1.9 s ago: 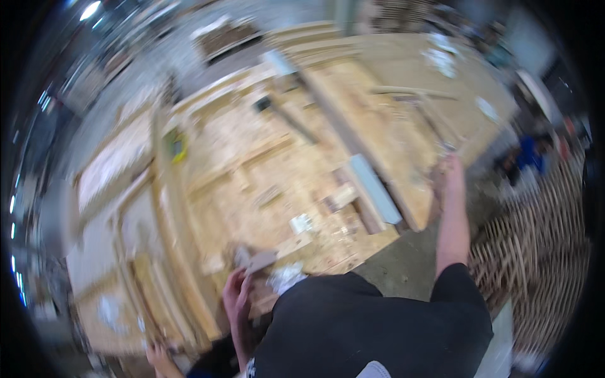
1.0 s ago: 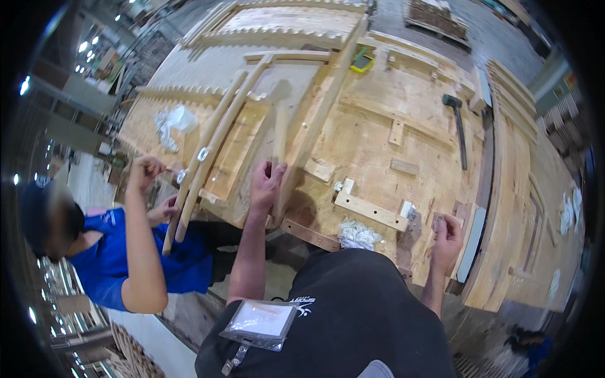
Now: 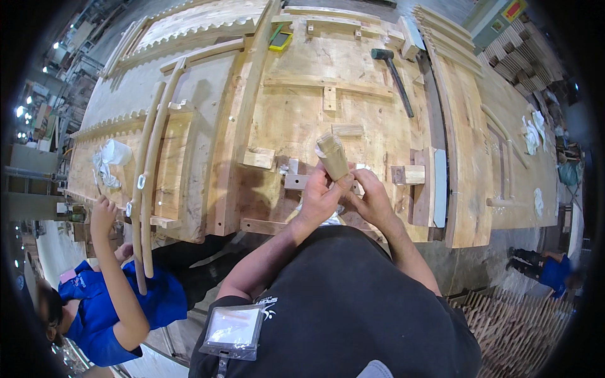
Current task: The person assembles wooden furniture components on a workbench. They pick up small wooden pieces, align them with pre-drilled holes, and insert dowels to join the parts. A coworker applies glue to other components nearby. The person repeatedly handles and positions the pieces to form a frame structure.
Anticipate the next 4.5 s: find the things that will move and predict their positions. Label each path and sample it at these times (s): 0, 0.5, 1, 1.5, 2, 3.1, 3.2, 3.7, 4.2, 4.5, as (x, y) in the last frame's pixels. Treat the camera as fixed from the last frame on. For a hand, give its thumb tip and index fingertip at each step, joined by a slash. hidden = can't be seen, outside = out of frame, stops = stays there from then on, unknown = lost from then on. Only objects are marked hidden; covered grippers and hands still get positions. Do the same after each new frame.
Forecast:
short slotted wooden crossbar: (335, 161) (331, 167) (315, 160) (313, 162) (323, 172) (334, 170) (334, 170) (334, 170) (334, 170) (329, 167)
long curved wooden leg: (142, 163) (142, 163) (142, 163) (142, 163) (142, 163) (305, 125) (291, 130) (286, 150) (284, 154) (282, 155)
long curved wooden leg: (153, 158) (153, 158) (153, 158) (153, 158) (153, 158) (357, 108) (376, 118) (393, 154) stops
left hand: (350, 179)/(345, 162) (338, 179)/(335, 160) (276, 148)/(287, 139) (304, 161)/(311, 158) (146, 235)/(133, 228) (310, 183)/(307, 182) (300, 185)/(295, 184) (286, 194)/(285, 189) (280, 190)/(281, 198) (280, 192)/(279, 200)
right hand: (345, 192)/(348, 173) (357, 193)/(361, 181) (422, 187)/(420, 177) (331, 177)/(326, 156) (344, 172)/(334, 164) (331, 156)/(332, 153) (364, 156)/(366, 156) (383, 201)/(387, 200) (387, 206)/(397, 201) (339, 170)/(342, 162)

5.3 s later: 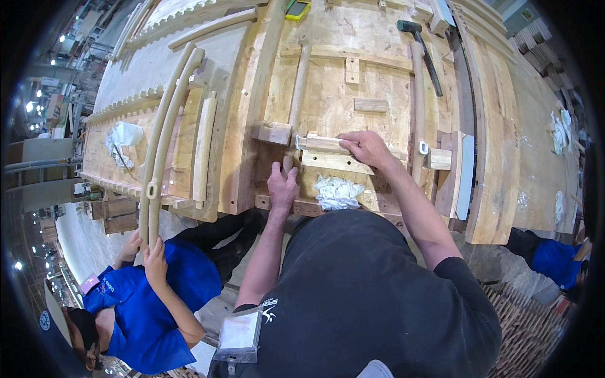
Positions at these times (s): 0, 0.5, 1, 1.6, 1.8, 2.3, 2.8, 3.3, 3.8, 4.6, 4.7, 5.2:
short slotted wooden crossbar: (348, 147) (346, 148) (348, 147) (361, 149) (360, 148) (358, 150) (358, 149) (355, 148) (348, 148) (348, 148) (349, 148) (355, 140)
long curved wooden leg: (419, 137) (419, 137) (419, 137) (415, 144) (409, 146) (411, 147) (409, 147) (406, 145) (400, 141) (398, 142) (399, 142) (410, 137)
left hand: (295, 168)/(284, 169) (292, 170)/(282, 167) (320, 172)/(302, 145) (357, 176)/(353, 142) (357, 176)/(354, 143) (359, 175)/(355, 142) (361, 174)/(356, 142) (360, 175)/(355, 143) (362, 175)/(353, 143) (351, 171)/(346, 142) (333, 168)/(326, 144) (286, 168)/(286, 177)
right hand: (343, 143)/(341, 140) (339, 144)/(336, 140) (370, 156)/(372, 149) (406, 191)/(418, 181) (400, 196)/(413, 181) (404, 194)/(418, 179) (406, 192)/(417, 184) (400, 191)/(412, 183) (395, 191)/(407, 182) (394, 193)/(404, 183) (394, 193)/(404, 184) (400, 204)/(403, 196)

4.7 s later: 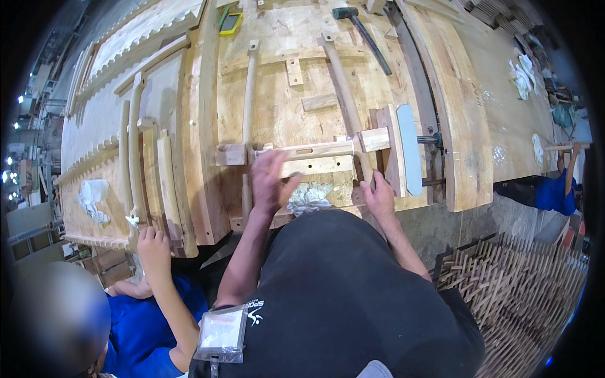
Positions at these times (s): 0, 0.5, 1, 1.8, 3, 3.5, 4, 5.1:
short slotted wooden crossbar: (306, 151) (308, 142) (461, 98) (507, 129) stops
long curved wooden leg: (247, 140) (248, 137) (404, 48) (516, 118) (505, 110) stops
long curved wooden leg: (355, 132) (362, 125) (490, 153) (511, 172) (512, 166) stops
short slotted wooden crossbar: (168, 187) (168, 187) (168, 187) (180, 184) (305, 157) (327, 165) (278, 154) (304, 147)
left hand: (295, 175)/(282, 153) (251, 185)/(254, 194) (304, 135)/(299, 104) (195, 192)/(178, 191) (320, 170)/(316, 151) (322, 175)/(320, 155) (287, 157)/(287, 142) (306, 180)/(308, 176)
right hand: (363, 183)/(371, 171) (372, 192)/(373, 183) (437, 195)/(439, 198) (508, 144)/(514, 145) (345, 171)/(349, 150) (348, 210)/(348, 206) (349, 206)/(348, 201) (332, 155)/(324, 139)

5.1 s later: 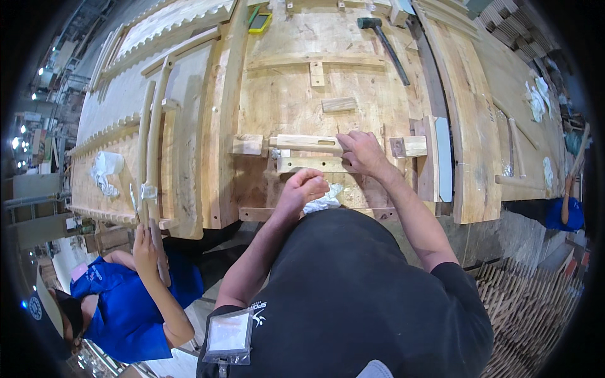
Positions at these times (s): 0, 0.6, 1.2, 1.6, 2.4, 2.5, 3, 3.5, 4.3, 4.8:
left hand: (318, 176)/(321, 173) (315, 171)/(313, 164) (325, 175)/(310, 138) (325, 174)/(313, 141) unknown
right hand: (346, 156)/(340, 139) (345, 149)/(336, 137) (317, 152)/(315, 141) (321, 152)/(318, 140) stops

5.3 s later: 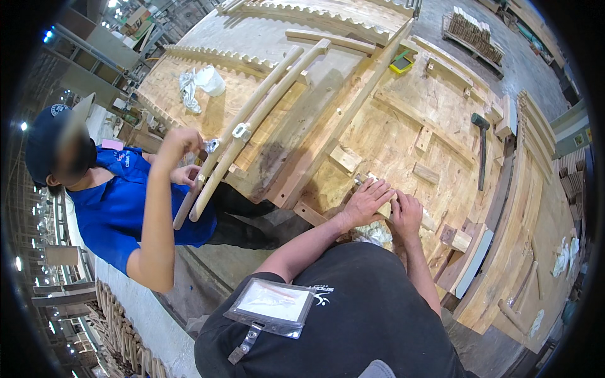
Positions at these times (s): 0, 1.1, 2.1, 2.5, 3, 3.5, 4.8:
long curved wooden leg: (231, 128) (231, 128) (231, 128) (234, 118) (237, 112) (341, 97) (377, 147)
long curved wooden leg: (250, 123) (250, 123) (250, 123) (250, 120) (249, 118) (357, 111) (450, 210)
left hand: (382, 219)/(394, 190) (382, 219)/(394, 190) (205, 181)/(199, 173) (204, 174)/(201, 177) (207, 198)/(204, 184) (286, 216)/(296, 192) (345, 196)/(341, 181)
right hand: (394, 201)/(398, 190) (394, 201)/(398, 190) (394, 202)/(397, 191) (393, 201)/(396, 190) (392, 202)/(395, 191) (352, 193)/(349, 182) (425, 242)/(431, 245)

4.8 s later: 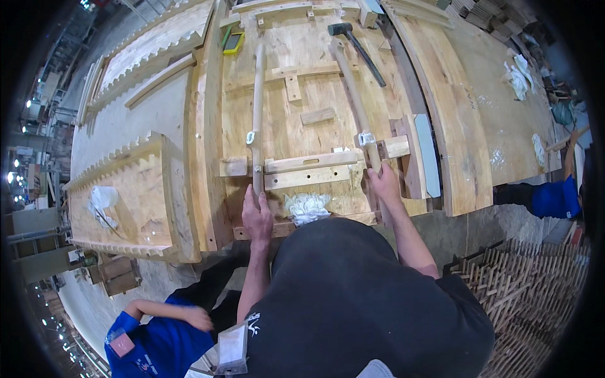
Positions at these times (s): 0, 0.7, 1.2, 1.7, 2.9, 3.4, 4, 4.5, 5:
long curved wooden leg: (257, 132) (255, 137) (256, 150) (257, 152) (251, 155) stops
long curved wooden leg: (363, 130) (354, 129) (354, 129) (354, 129) (354, 129) (369, 128) (370, 145) (371, 139) (367, 143)
left hand: (263, 194)/(251, 185) (260, 189)/(259, 189) (262, 212)/(254, 208) (258, 203)/(256, 207) (256, 204)/(254, 209) (287, 196)/(269, 177) (316, 189)/(307, 155) (315, 189)/(306, 155) (321, 185)/(309, 154)
right hand: (369, 171)/(378, 167) (296, 163)/(301, 160) (300, 159)/(306, 158) (298, 160)/(301, 159) (288, 164)/(294, 161) (371, 173)/(379, 163) (372, 202)/(381, 195) (367, 202)/(374, 197) (368, 204)/(378, 201)

